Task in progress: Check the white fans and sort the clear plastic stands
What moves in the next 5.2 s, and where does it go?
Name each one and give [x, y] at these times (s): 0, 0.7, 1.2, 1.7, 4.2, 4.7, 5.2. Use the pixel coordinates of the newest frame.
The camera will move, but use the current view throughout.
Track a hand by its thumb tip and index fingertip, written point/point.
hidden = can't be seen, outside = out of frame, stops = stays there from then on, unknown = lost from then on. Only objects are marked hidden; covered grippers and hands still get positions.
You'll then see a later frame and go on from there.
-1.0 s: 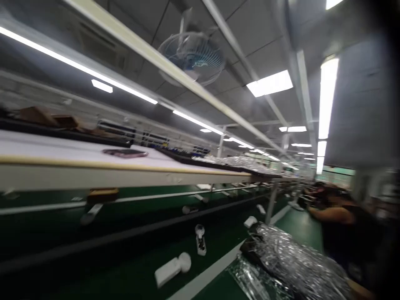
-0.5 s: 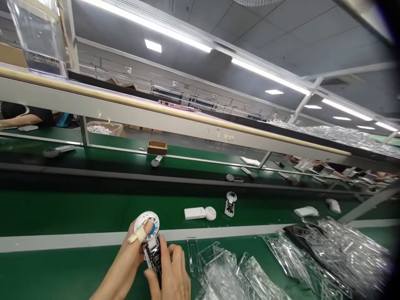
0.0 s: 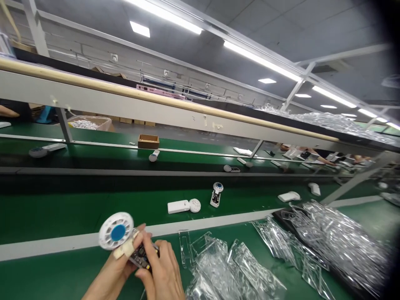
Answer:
white handheld fan: [129, 243] [133, 208] [111, 193] [111, 193] hidden hidden hidden
white handheld fan: [184, 206] [184, 206] [173, 199] [176, 193] [105, 197] stops
white handheld fan: [216, 195] [216, 195] [216, 195] [216, 195] [216, 195] [202, 200] [187, 205]
clear plastic stand: [143, 256] [145, 218] [117, 198] [117, 198] hidden hidden hidden
clear plastic stand: [186, 248] [186, 248] [191, 228] [188, 206] [128, 191] stops
left hand: [139, 230]/[141, 227] [133, 205]/[130, 207] [171, 211]/[173, 198] [159, 187]/[159, 185] [141, 184]/[134, 182] unknown
right hand: [138, 269]/[144, 235] [177, 235]/[169, 230] [179, 249]/[179, 249] [179, 217]/[181, 211] unknown

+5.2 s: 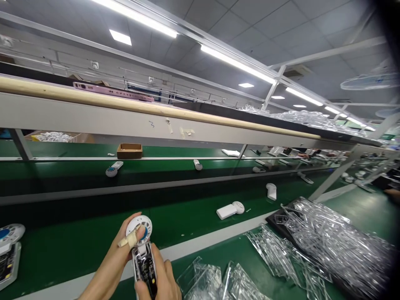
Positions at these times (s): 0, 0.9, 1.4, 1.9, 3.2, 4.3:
white handheld fan: [143, 254] outside hidden hidden hidden hidden
clear plastic stand: [146, 272] outside hidden hidden hidden hidden
bag of clear plastic stands: [203, 283] [203, 283] [203, 283] [203, 283] outside outside
thin clear plastic bag: [242, 283] [242, 283] [242, 283] outside outside outside

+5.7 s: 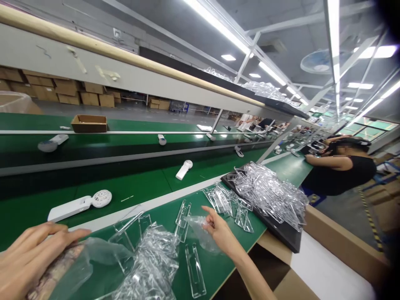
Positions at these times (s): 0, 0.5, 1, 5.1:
bag of clear plastic stands: [150, 265] [150, 265] [143, 283] hidden
thin clear plastic bag: [204, 232] outside hidden hidden
right hand: [206, 225]/[200, 213] outside [156, 228]/[160, 219] unknown

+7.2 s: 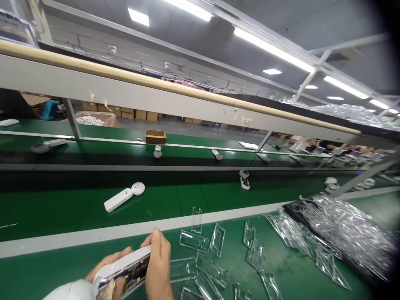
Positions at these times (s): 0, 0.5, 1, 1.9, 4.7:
white handheld fan: [106, 279] [86, 219] [58, 200] stops
clear plastic stand: [128, 276] [107, 224] [59, 207] stops
right hand: [159, 228]/[145, 250] [145, 220]/[138, 227] [147, 217]/[142, 217] [132, 251]/[121, 249] unknown

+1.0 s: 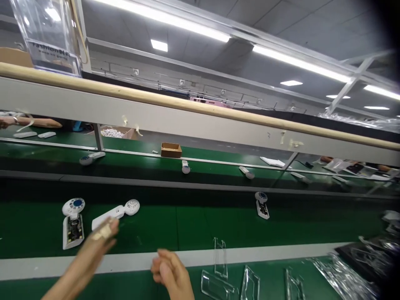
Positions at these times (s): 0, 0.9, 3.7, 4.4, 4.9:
white handheld fan: [115, 214] [115, 214] [115, 214] [116, 258] outside
right hand: [166, 261]/[158, 255] outside unknown

